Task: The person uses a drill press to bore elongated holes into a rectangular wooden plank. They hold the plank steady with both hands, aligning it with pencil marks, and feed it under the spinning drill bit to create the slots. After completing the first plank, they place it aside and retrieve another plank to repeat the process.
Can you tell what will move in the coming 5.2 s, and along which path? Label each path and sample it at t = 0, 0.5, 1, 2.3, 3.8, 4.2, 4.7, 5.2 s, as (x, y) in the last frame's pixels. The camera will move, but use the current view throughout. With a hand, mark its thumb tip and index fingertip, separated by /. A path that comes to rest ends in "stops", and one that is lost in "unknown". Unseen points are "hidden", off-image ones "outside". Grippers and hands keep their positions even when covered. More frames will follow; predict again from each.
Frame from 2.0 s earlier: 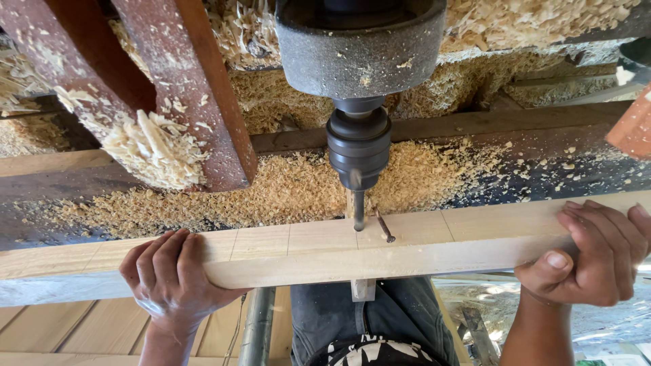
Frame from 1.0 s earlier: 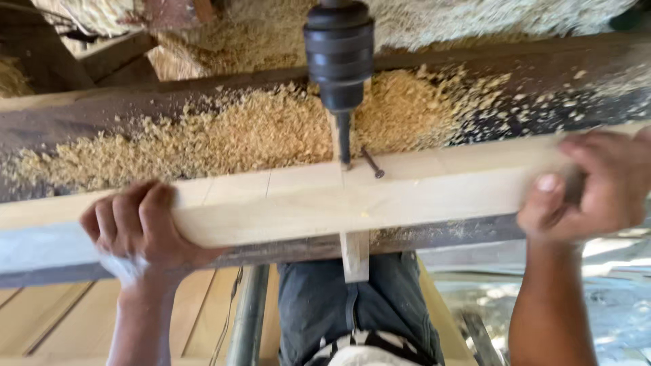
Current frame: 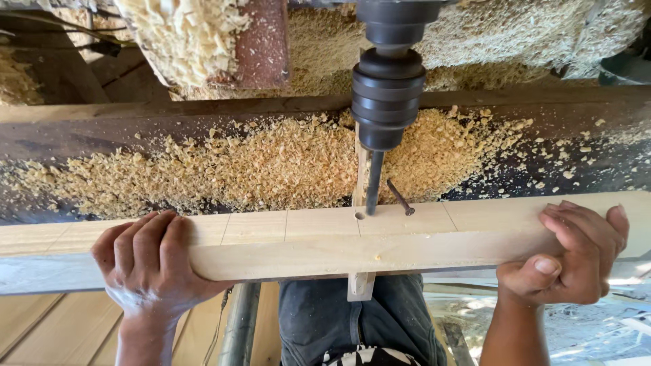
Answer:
long pale wooden plank: (339, 241) (338, 239) (337, 233) (335, 221) (262, 242) (262, 237) (259, 233) (254, 226)
left hand: (249, 249)/(184, 225) (246, 251)/(183, 225) (243, 247)/(180, 223) (241, 240)/(167, 204) (172, 255)/(103, 226) (170, 249)/(105, 222) (166, 242)/(100, 219) (162, 237)/(96, 214)
right hand: (552, 257)/(543, 220) (561, 250)/(546, 220) (560, 241)/(547, 218) (577, 229)/(561, 195) (504, 255)/(496, 217) (507, 250)/(500, 218) (508, 243)/(499, 215) (511, 231)/(500, 205)

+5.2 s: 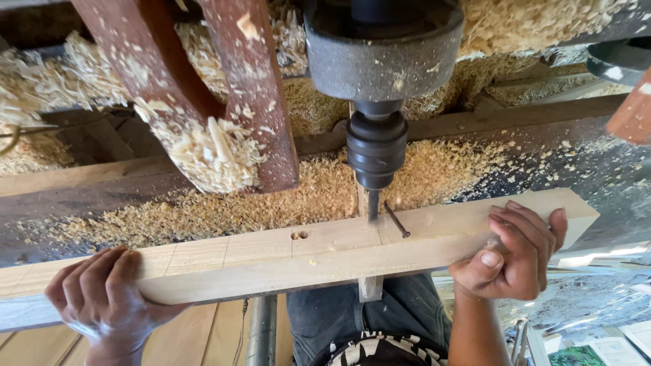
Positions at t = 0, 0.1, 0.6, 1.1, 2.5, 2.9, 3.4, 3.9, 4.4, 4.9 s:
long pale wooden plank: (274, 259) (273, 257) (272, 253) (303, 271) (336, 258) (335, 256) (333, 253) (334, 243) (333, 245) (329, 262)
left hand: (192, 271)/(133, 259) (191, 269)/(130, 255) (193, 279)/(126, 254) (235, 286)/(177, 268) (259, 281)/(198, 258) (258, 280)/(197, 257) (257, 275)/(196, 254) (255, 269)/(192, 243) (250, 277)/(186, 248) (257, 280)/(193, 258)
right hand: (498, 248)/(489, 221) (500, 244)/(491, 217) (496, 225)/(492, 212) (493, 245)/(493, 232) (485, 240)/(479, 226) (484, 240)/(478, 227) (484, 237)/(480, 223) (490, 227)/(482, 214) (491, 226)/(481, 217) (475, 246)/(467, 231)

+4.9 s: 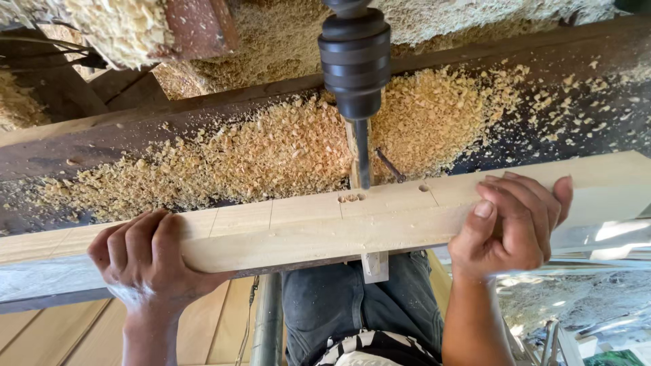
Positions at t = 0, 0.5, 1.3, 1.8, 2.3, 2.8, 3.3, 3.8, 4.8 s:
long pale wooden plank: (321, 226) (318, 220) (315, 212) (312, 201) (315, 217) (312, 224) (307, 221) (307, 218) (300, 206)
left hand: (246, 251)/(176, 226) (237, 245)/(170, 222) (236, 244)/(168, 218) (230, 235)/(160, 207) (231, 250)/(165, 219) (234, 252)/(167, 224) (234, 248)/(164, 222) (229, 250)/(163, 222) (224, 245)/(152, 216)
right hand: (490, 199)/(480, 187) (491, 195)/(480, 183) (493, 183)/(480, 174) (496, 167)/(484, 158) (493, 190)/(476, 173) (482, 210)/(467, 185) (480, 198)/(466, 182) (477, 194)/(466, 182) (485, 173)/(469, 165)

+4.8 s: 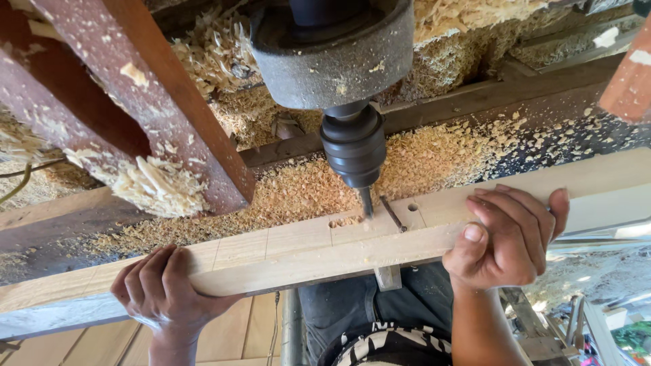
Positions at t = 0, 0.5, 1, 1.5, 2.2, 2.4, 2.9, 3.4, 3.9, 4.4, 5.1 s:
long pale wooden plank: (313, 248) (315, 253) (316, 264) (312, 261) (310, 258) (310, 256) (308, 252) (305, 246) (309, 259) (305, 261) (303, 258)
right hand: (480, 226)/(469, 206) (489, 227)/(468, 204) (478, 253)/(459, 224) (479, 249)/(457, 223) (472, 241)/(457, 222) (472, 240)/(458, 220) (471, 235)/(458, 216) (478, 224)/(462, 202) (471, 235)/(453, 221) (469, 235)/(450, 222) (468, 232)/(449, 225)

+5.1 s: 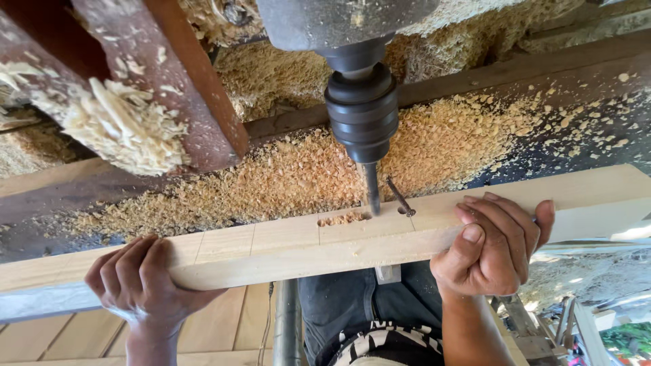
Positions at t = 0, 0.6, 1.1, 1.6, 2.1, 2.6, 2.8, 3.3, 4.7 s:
long pale wooden plank: (301, 246) (298, 241) (297, 236) (292, 236) (296, 248) (292, 247) (293, 246) (291, 244) (284, 242)
left hand: (235, 264)/(167, 247) (233, 267)/(165, 244) (229, 264)/(161, 239) (214, 257)/(150, 235) (223, 276)/(160, 243) (222, 273)/(157, 244) (226, 269)/(158, 244) (225, 270)/(156, 242) (212, 269)/(143, 243)
right hand: (481, 223)/(458, 215) (481, 214)/(459, 207) (484, 203)/(461, 199) (485, 200)/(462, 192) (467, 232)/(459, 212) (496, 239)/(476, 213) (495, 235)/(474, 213) (489, 228)/(471, 215) (493, 203)/(475, 199)

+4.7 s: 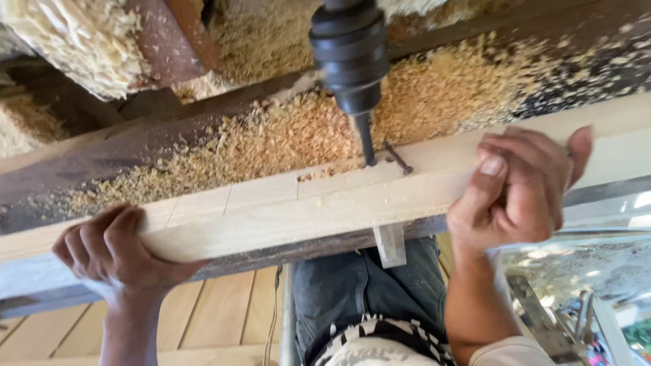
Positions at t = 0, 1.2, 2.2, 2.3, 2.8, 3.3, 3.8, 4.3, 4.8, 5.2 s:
long pale wooden plank: (280, 208) (280, 214) (278, 207) (278, 207) (277, 204) (273, 201) (279, 195) (291, 219) (282, 205) (278, 202)
left hand: (209, 244)/(136, 218) (214, 248)/(144, 220) (214, 243)/(142, 218) (213, 244)/(143, 217) (214, 242)/(142, 211) (209, 236)/(140, 210) (205, 232)/(137, 205) (220, 245)/(157, 225) (216, 238)/(144, 214) (207, 243)/(142, 218)
right hand: (501, 153)/(481, 154) (490, 171)/(469, 172) (492, 162)/(469, 171) (492, 162)/(469, 170) (492, 155)/(469, 160) (492, 142)/(472, 151) (492, 141)/(479, 144) (474, 187)/(470, 180) (492, 154)/(477, 150) (488, 155)/(477, 154)

